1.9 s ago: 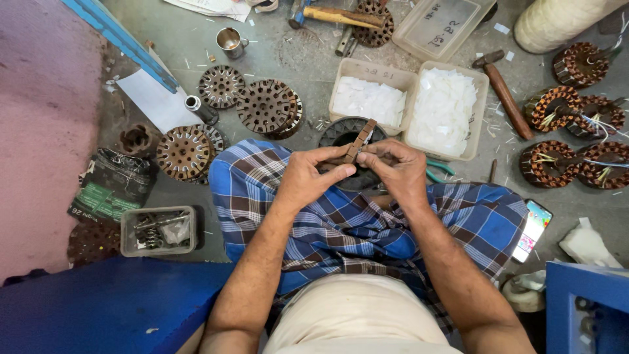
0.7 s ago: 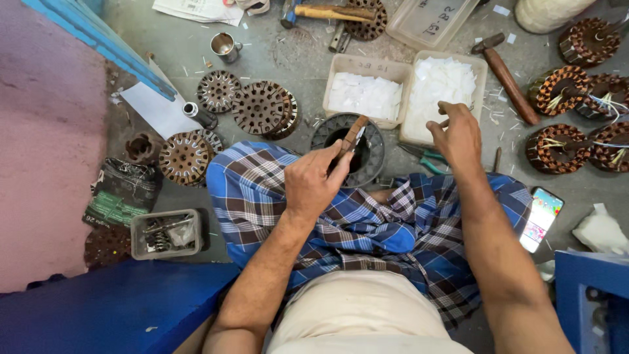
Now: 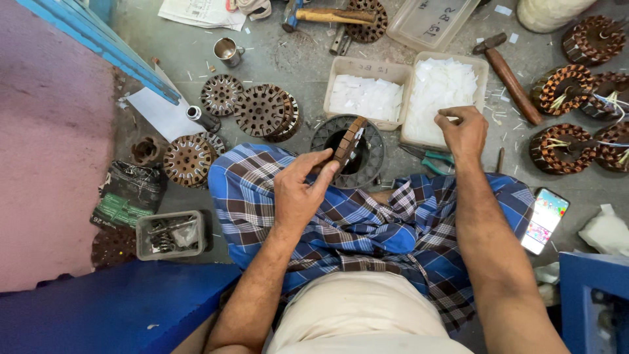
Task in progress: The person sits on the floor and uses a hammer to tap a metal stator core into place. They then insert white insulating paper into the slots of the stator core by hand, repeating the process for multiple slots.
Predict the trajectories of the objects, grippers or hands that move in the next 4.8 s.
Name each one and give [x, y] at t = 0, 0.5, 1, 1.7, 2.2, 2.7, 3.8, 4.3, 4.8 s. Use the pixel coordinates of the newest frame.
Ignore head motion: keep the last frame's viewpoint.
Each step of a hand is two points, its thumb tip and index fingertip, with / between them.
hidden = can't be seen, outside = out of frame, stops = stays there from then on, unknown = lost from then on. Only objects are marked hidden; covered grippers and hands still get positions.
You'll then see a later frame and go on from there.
small white insulating paper piece: [452, 119] [371, 175] [360, 197] [354, 151] [354, 150] [355, 150] hidden hidden hidden
left hand: [335, 164]/[327, 150] [364, 182]/[364, 174] [358, 191]/[351, 190] [341, 165]/[340, 151] [342, 165]/[342, 150] [343, 167]/[344, 148] [342, 171]/[340, 148] [342, 165]/[335, 153] [332, 165]/[323, 150]
right hand: [437, 117]/[443, 109] [378, 177]/[378, 169] [367, 209]/[364, 190] [358, 154]/[358, 146] [358, 149]/[361, 145] [361, 155]/[362, 149] [359, 162]/[359, 152] [431, 125]/[439, 110] [437, 116]/[443, 108]

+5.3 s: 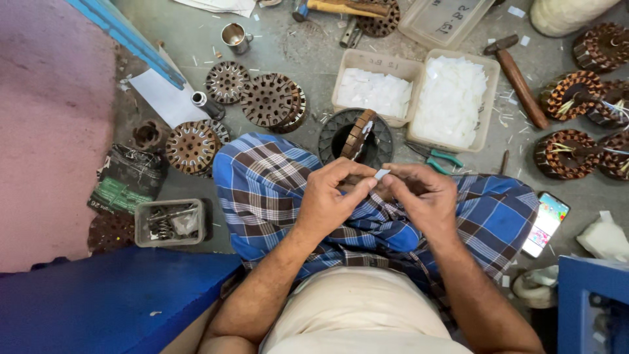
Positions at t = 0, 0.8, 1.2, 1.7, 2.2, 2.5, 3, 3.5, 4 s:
small white insulating paper piece: [381, 174] [373, 161] [365, 149] [367, 148] [368, 147] hidden hidden hidden hidden
left hand: [374, 181]/[374, 172] [355, 166]/[352, 157] [355, 164]/[353, 145] [356, 165]/[353, 142] [357, 169]/[355, 145] [358, 171]/[355, 147] [355, 168]/[349, 143] [359, 160]/[351, 143] [347, 159]/[341, 145]
right hand: [387, 179]/[388, 168] [378, 169]/[379, 156] [369, 152]/[370, 144] [370, 157]/[374, 142] [370, 153]/[371, 149] [369, 159]/[370, 150] [373, 165]/[372, 147] [437, 138]/[443, 132] [455, 128]/[456, 118]

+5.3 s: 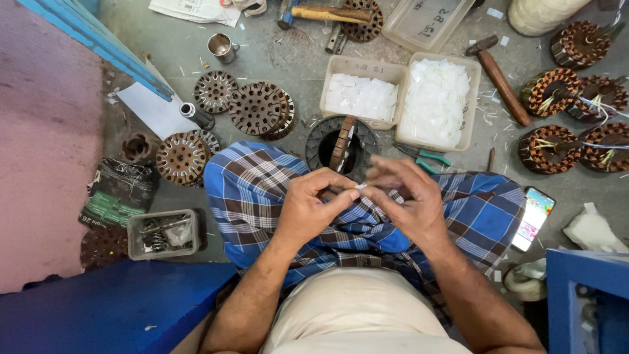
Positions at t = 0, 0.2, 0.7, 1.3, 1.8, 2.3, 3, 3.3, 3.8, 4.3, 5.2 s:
rusty stator core with white paper liners: [343, 144] [343, 144] [343, 144] [347, 155] [346, 156] [346, 156] [347, 155] [347, 155] [342, 147] [348, 152] [348, 150]
small white insulating paper piece: [361, 186] [355, 191] [351, 198] [353, 163] [351, 165] [353, 165] hidden hidden hidden hidden hidden
left hand: [356, 193]/[354, 186] [350, 193]/[350, 189] [346, 192]/[343, 190] [341, 177]/[340, 162] [340, 177]/[340, 163] [340, 178]/[340, 161] [340, 182]/[338, 163] [340, 181]/[335, 161] [339, 179]/[331, 163] [344, 179]/[335, 165] [356, 190]/[349, 176]
right hand: [364, 192]/[369, 164] [362, 197]/[364, 190] [356, 210]/[355, 190] [358, 167]/[357, 159] [356, 168]/[356, 160] [361, 169]/[359, 162] [352, 174]/[355, 166] [354, 174]/[356, 162] [415, 129]/[418, 121] [430, 129]/[434, 124] [398, 173]/[409, 138]

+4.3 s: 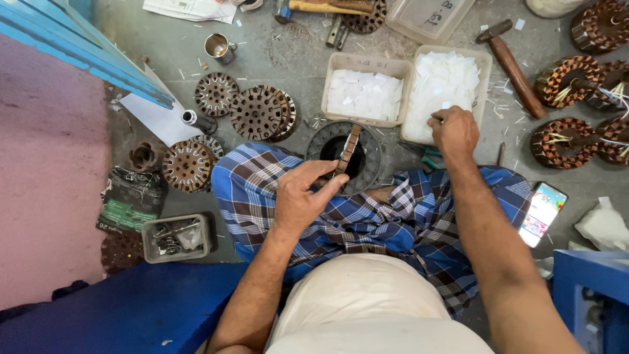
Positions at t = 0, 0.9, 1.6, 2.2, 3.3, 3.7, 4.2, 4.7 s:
small white insulating paper piece: hidden [386, 166] [362, 206] [351, 163] [351, 157] [352, 160] hidden hidden
left hand: [344, 178]/[335, 164] [356, 190]/[349, 176] [359, 206]/[356, 203] [343, 184]/[332, 164] [345, 178]/[336, 154] [345, 179]/[340, 157] [348, 184]/[342, 161] [345, 178]/[333, 154]
right hand: [430, 122]/[434, 117] [398, 169]/[409, 134] [366, 205]/[367, 199] [357, 171]/[358, 161] [360, 163]/[360, 150] [355, 160]/[354, 155] [355, 172]/[356, 163] [412, 140]/[411, 136]

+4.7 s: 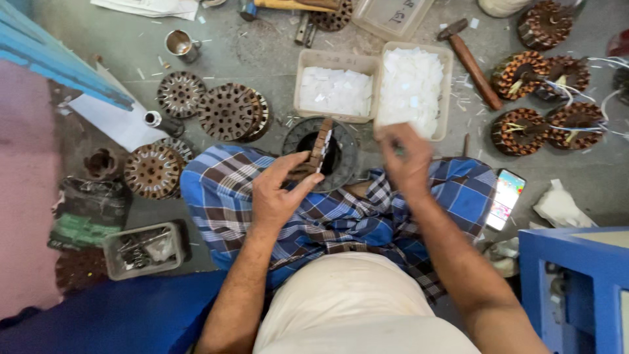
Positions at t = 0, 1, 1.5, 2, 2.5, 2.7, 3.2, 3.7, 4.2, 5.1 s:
small white insulating paper piece: hidden hidden [409, 111] [337, 181] [322, 194] [323, 166] [318, 158] [320, 156] [322, 158] hidden
left hand: [320, 177]/[306, 153] [305, 164]/[303, 154] [294, 156]/[292, 145] [332, 187]/[329, 181] [320, 190]/[315, 189] [310, 174]/[305, 165] [312, 172]/[307, 156] [316, 174]/[310, 157] [313, 176]/[308, 155] [313, 183]/[306, 161]
right hand: [383, 136]/[382, 132] [396, 124]/[399, 114] [408, 116]/[411, 105] [344, 184]/[345, 177] [330, 203]/[326, 185] [329, 172]/[327, 160] [324, 165]/[324, 154] [325, 162]/[327, 153] [330, 165]/[328, 158] [329, 170]/[326, 162]

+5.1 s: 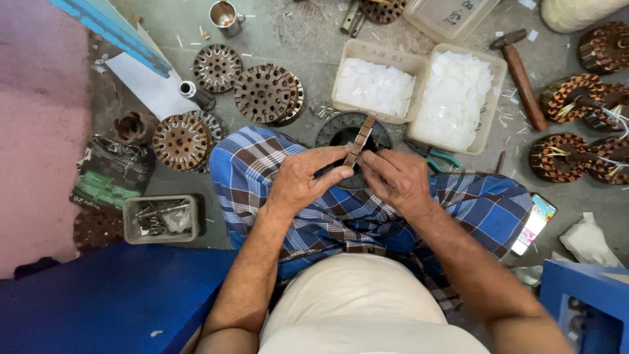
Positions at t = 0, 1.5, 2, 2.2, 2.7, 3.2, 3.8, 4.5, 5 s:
rusty stator core with white paper liners: [360, 143] [228, 125] [191, 21] [202, 42] [214, 44] [218, 47] [193, 100] stops
left hand: [350, 175]/[346, 153] [275, 141]/[186, 84] [230, 47]/outside [233, 54]/[193, 12] [240, 55]/[200, 10] [244, 54]/[210, 14] [242, 28]/outside [345, 70]/[334, 53] [364, 165]/[359, 149]
right hand: [366, 165]/[364, 156] [248, 147]/[200, 142] [305, 117]/[308, 53] [349, 112]/[358, 62] [377, 78]/[387, 31] outside outside [392, 19]/outside outside

